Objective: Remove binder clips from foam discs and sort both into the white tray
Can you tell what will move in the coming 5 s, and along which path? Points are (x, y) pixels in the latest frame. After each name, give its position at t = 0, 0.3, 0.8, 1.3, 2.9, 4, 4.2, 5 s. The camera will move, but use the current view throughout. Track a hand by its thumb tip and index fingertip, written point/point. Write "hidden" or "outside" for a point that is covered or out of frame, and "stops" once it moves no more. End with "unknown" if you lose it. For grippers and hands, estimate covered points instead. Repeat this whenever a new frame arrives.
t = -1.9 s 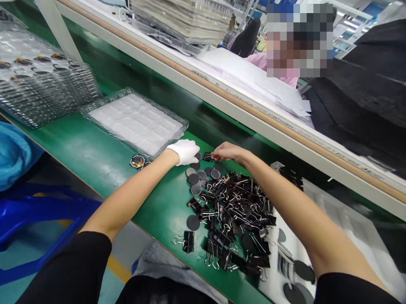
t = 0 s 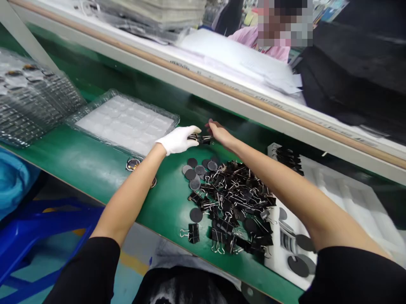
dark foam disc stack with binder clip: (197, 138) (213, 142) (340, 164) (311, 157) (315, 161) stops
black binder clip: (207, 139) (229, 146) (355, 168) (322, 161) (324, 165) stops
round metal watch case: (153, 182) hidden hidden hidden (160, 179) (287, 176) (280, 174) (304, 195)
dark foam disc pair: hidden hidden (316, 239) (316, 239) (306, 220) (271, 174) (275, 178) (273, 184)
left hand: (197, 143)/(200, 132) (214, 127)/(211, 142) (209, 138)/(206, 142) (209, 144)/(205, 143) (172, 184)/(164, 169) (298, 181)/(295, 169) (297, 185)/(285, 165) (289, 188)/(267, 183)
right hand: (208, 121)/(206, 129) (220, 151)/(221, 148) (329, 166)/(336, 164) (312, 162)/(317, 159) (331, 235)/(320, 221) (296, 188)/(288, 175) (307, 192)/(292, 184) (319, 200)/(297, 188)

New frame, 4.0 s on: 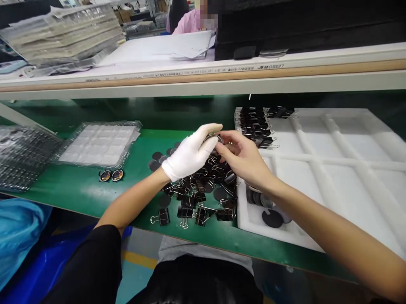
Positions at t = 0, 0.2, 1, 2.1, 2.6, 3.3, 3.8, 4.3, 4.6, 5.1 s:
round metal watch case: (213, 138) (209, 138) (230, 148) (239, 136) (221, 134) (196, 132) (198, 141) (208, 148) (215, 160) (203, 148)
dark foam disc pair: (220, 141) (226, 143) (227, 150) (232, 139) (218, 136) (196, 132) (199, 142) (210, 149) (217, 162) (206, 149)
black binder clip: hidden hidden (217, 148) (228, 143) (211, 138) (184, 129) (186, 138) (197, 144) (208, 154) (193, 144)
black binder clip: hidden hidden hidden hidden hidden hidden (223, 151) (220, 145) (216, 146) (216, 155)
left hand: (215, 138)/(219, 128) (218, 141)/(213, 128) (217, 148)/(206, 151) (220, 150)/(205, 158) unknown
right hand: (210, 145)/(214, 136) (220, 145)/(219, 142) (231, 148)/(226, 144) (243, 133)/(239, 134) unknown

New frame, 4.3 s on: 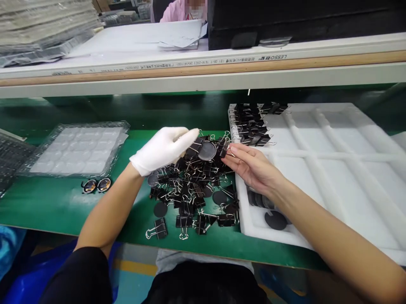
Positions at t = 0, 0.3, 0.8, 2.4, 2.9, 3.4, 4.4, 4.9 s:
round metal watch case: (207, 151) (215, 164) (202, 152) (117, 132) (142, 147) (145, 146) (154, 142) (225, 139)
dark foam disc pair: (207, 150) (215, 164) (201, 151) (117, 132) (142, 147) (145, 145) (154, 141) (225, 137)
black binder clip: (195, 148) (207, 157) (190, 148) hidden hidden hidden (147, 143) (217, 140)
black binder clip: (223, 149) (218, 151) (218, 161) (130, 150) (134, 148) (132, 147) (114, 148) (238, 134)
left hand: (199, 130)/(180, 149) (211, 144)/(193, 159) (195, 129)/(176, 149) (99, 120)/(110, 134) (129, 138)/(136, 147) (136, 139)/(142, 153) (130, 131)/(143, 147) (148, 137)/(162, 150)
right hand: (229, 147)/(229, 145) (221, 156)/(222, 145) (223, 164)/(222, 151) (145, 121)/(153, 125) (152, 120)/(157, 125) (153, 121)/(159, 125) (154, 137)/(160, 140) (228, 143)/(222, 137)

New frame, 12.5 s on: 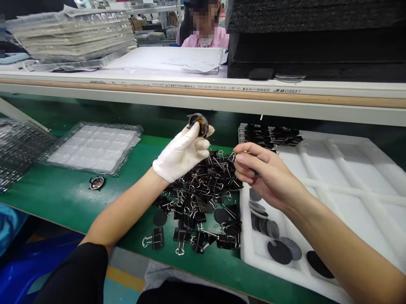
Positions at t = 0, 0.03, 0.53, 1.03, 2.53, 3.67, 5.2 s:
round metal watch case: (199, 126) (199, 126) (218, 149) (229, 171) (225, 173) (226, 174) (229, 179)
dark foam disc pair: (252, 171) (253, 172) (259, 167) (286, 164) hidden hidden hidden
left hand: (204, 121)/(204, 127) (204, 121)/(204, 128) (226, 144)/(219, 152) (221, 167)/(214, 172) (211, 168)/(207, 176) (212, 169)/(208, 177) (220, 165)/(227, 170)
right hand: (232, 156)/(235, 154) (232, 156)/(235, 154) (230, 161)/(226, 158) (265, 146)/(264, 148) (246, 174)/(233, 181) (245, 179)/(231, 186) (241, 179)/(235, 184)

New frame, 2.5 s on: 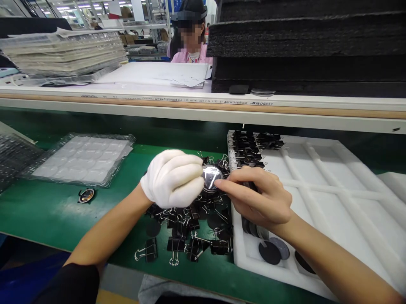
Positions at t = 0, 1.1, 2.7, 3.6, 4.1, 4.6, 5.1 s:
round metal watch case: (211, 179) (212, 180) (214, 185) (202, 156) (206, 157) (208, 162) (227, 157)
dark foam disc pair: hidden hidden hidden (227, 161) (220, 164) (214, 168) (227, 156)
left hand: (198, 176)/(195, 183) (199, 176)/(196, 184) (206, 172)/(212, 177) (207, 153)/(200, 164) (208, 153)/(203, 169) (218, 160)/(210, 171) (211, 184)/(199, 178)
right hand: (230, 179)/(217, 187) (229, 184)/(216, 191) (226, 184)/(219, 189) (224, 169)/(221, 150) (221, 163)/(222, 152) (221, 176)/(210, 167) (226, 153)/(226, 153)

